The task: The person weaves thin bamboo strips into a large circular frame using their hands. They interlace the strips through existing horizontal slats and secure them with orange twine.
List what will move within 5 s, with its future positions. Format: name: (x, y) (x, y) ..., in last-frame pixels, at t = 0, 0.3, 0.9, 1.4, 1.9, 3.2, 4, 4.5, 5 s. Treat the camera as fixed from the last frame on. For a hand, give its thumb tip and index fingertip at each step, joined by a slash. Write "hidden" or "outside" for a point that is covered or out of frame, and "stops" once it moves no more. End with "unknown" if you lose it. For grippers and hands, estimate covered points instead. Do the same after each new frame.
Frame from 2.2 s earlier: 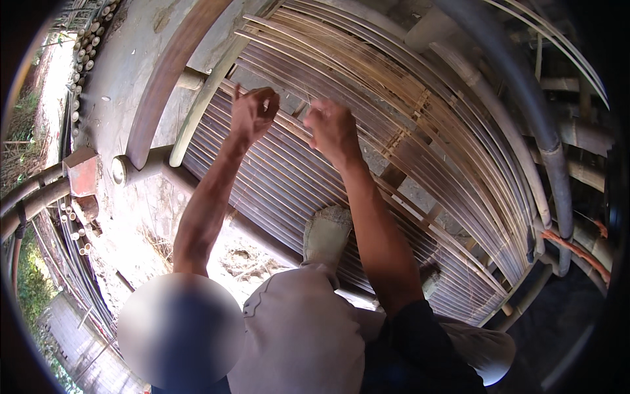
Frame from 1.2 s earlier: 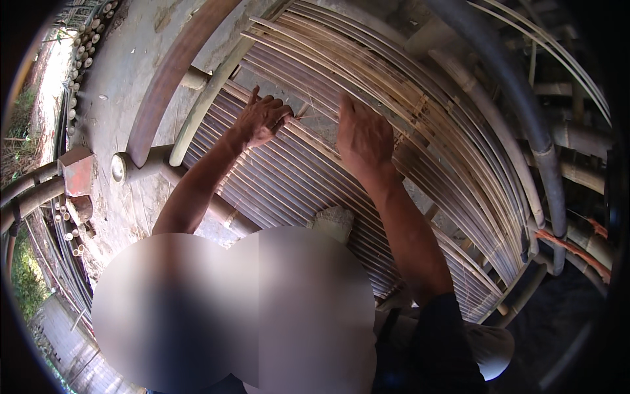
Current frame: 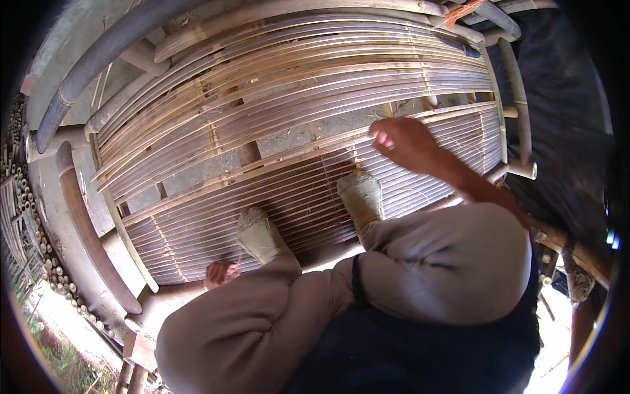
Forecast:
thin bamboo binding strip: (325, 177) (325, 177) (317, 146) (320, 144) (400, 121) (313, 129) (322, 176) (321, 176) (320, 162)
left hand: (225, 265)/(222, 254) (174, 252)/(156, 226) (302, 146)/(294, 150) (302, 146)/(292, 150) (305, 148)/(294, 155) (291, 147)/(285, 144) (308, 145)/(301, 147) (307, 150)/(297, 153) (301, 159)/(292, 151)
right hand: (376, 144)/(375, 139) (322, 158)/(329, 153) (324, 154)/(329, 151) (314, 133)/(315, 129) (523, 69)/(511, 64) (334, 133)/(335, 117) (407, 209)/(419, 212) (382, 156)/(381, 157) (383, 180)/(376, 170)

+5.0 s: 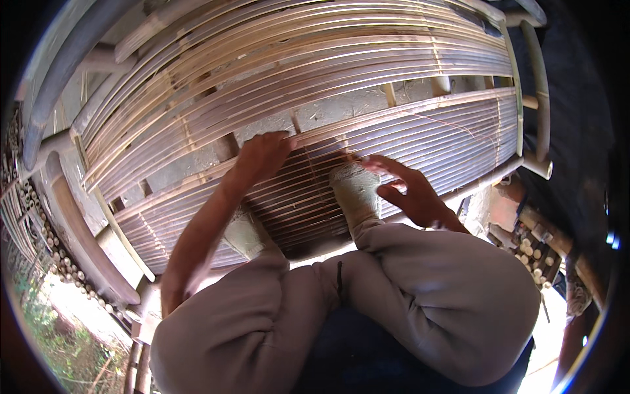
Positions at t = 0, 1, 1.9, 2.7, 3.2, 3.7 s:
thin bamboo binding strip: (445, 123) (438, 104) (389, 102) (416, 160) (420, 156) (410, 148)
left hand: (291, 148)/(283, 138) (382, 113)/(369, 115) (374, 102)/(363, 104) (381, 110)/(369, 98) (384, 109)/(368, 116) (386, 113)/(370, 120)
right hand: (380, 182)/(375, 166) (509, 89)/(509, 84) (407, 94)/(395, 88) (450, 192)/(457, 185) (514, 109)/(497, 89) (438, 174)/(438, 178)

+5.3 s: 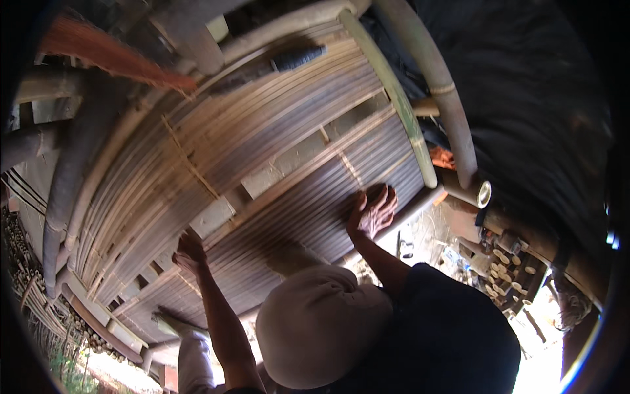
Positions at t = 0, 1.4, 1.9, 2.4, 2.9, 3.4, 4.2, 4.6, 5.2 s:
thin bamboo binding strip: hidden (348, 150) (330, 147) (327, 160) (346, 192) (341, 164) (424, 148) (371, 153) (360, 131)
long bamboo slat: hidden hidden hidden hidden hidden (218, 192) (225, 191) (232, 209) (232, 210)
left hand: (187, 232)/(191, 242) (315, 153)/(309, 158) (329, 138)/(325, 133) (318, 151)/(316, 149) (327, 145)/(317, 148) (327, 144)/(310, 144) (304, 154)/(294, 134) (306, 153)/(299, 154) (299, 160)/(294, 167)
right hand: (361, 195)/(388, 188) (373, 112)/(373, 116) (323, 138)/(327, 150) (328, 144)/(318, 126) (373, 220)/(374, 229) (364, 175)/(372, 178) (444, 148)/(443, 150) (425, 150)/(417, 154) (378, 113)/(377, 112)

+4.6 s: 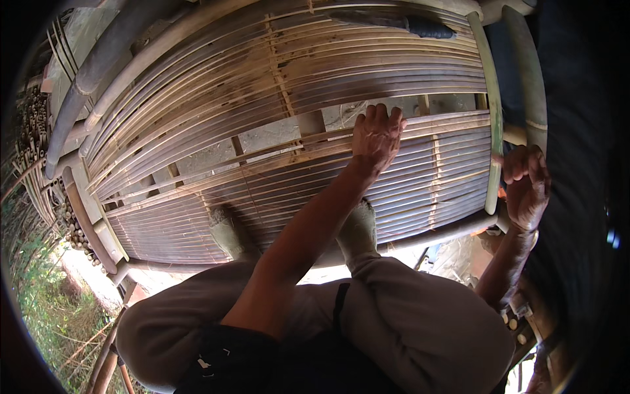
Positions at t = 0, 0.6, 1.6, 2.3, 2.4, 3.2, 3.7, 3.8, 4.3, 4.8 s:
thin bamboo binding strip: hidden hidden hidden hidden hidden hidden hidden hidden (259, 204) (268, 168)
thin bamboo binding strip: (477, 146) (455, 126) (422, 121) (432, 120) (434, 150) (431, 131) (457, 136) stops
left hand: (403, 120)/(395, 117) (390, 124)/(380, 129) (415, 113)/(408, 114) (413, 106)/(406, 106) (417, 114)/(404, 109) (420, 114)/(402, 118) (299, 109)/(296, 99) (208, 122)/(207, 110) (237, 171)/(234, 161) (253, 156)/(248, 158)
right hand: (535, 164)/(523, 165) (480, 117)/(477, 116) (420, 104)/(424, 122) (440, 130)/(457, 133) (444, 173)/(456, 181) (444, 138)/(448, 146) (395, 156)/(396, 138) (342, 179)/(340, 161) (269, 175)/(272, 170) (271, 168)/(286, 167)

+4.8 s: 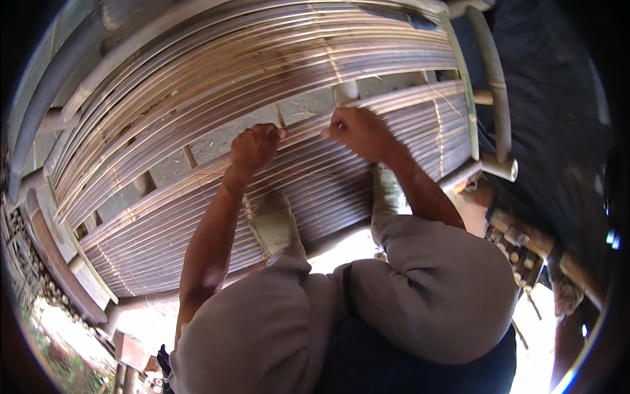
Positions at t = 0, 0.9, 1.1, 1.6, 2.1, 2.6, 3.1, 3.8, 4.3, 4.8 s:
thin bamboo binding strip: (303, 138) (271, 129) (273, 130) (274, 128) (287, 117) (274, 121) (275, 131) (292, 162) (292, 158) (301, 148)
left hand: (279, 132)/(268, 137) (263, 129)/(262, 116) (264, 130)/(261, 123) (264, 119)/(269, 120) (259, 130)/(254, 118) (267, 134)/(264, 134) (266, 125)/(263, 128) (274, 137)/(272, 136) (275, 138)/(268, 141) (271, 135)/(262, 141)
right hand: (321, 128)/(331, 129) (269, 132)/(271, 136) (272, 130)/(277, 137) (275, 127)/(261, 120) (304, 98)/(306, 99) (281, 113)/(284, 113) (274, 130)/(262, 115) (348, 81)/(314, 88) (335, 132)/(338, 126) (335, 140)/(335, 143)

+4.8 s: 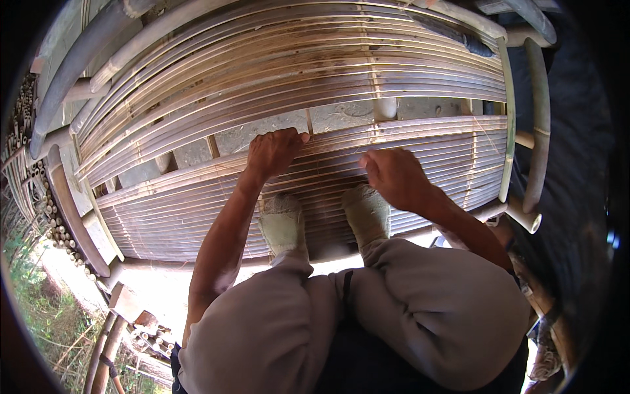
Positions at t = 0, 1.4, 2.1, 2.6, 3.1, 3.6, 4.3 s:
thin bamboo binding strip: hidden hidden (226, 178) (226, 178) (233, 165) (209, 168) (234, 189)
left hand: (302, 136)/(293, 139) (223, 158)/(223, 154) (179, 169)/(183, 175) (136, 155)/(143, 143) (232, 156)/(236, 148) (184, 159)/(185, 155) (222, 163)/(229, 156)
right hand: (364, 161)/(364, 163) (422, 91)/(411, 73) (213, 129)/(206, 124) (256, 130)/(262, 130) (213, 172)/(226, 170) (198, 152)/(209, 150) (287, 272)/(303, 275)

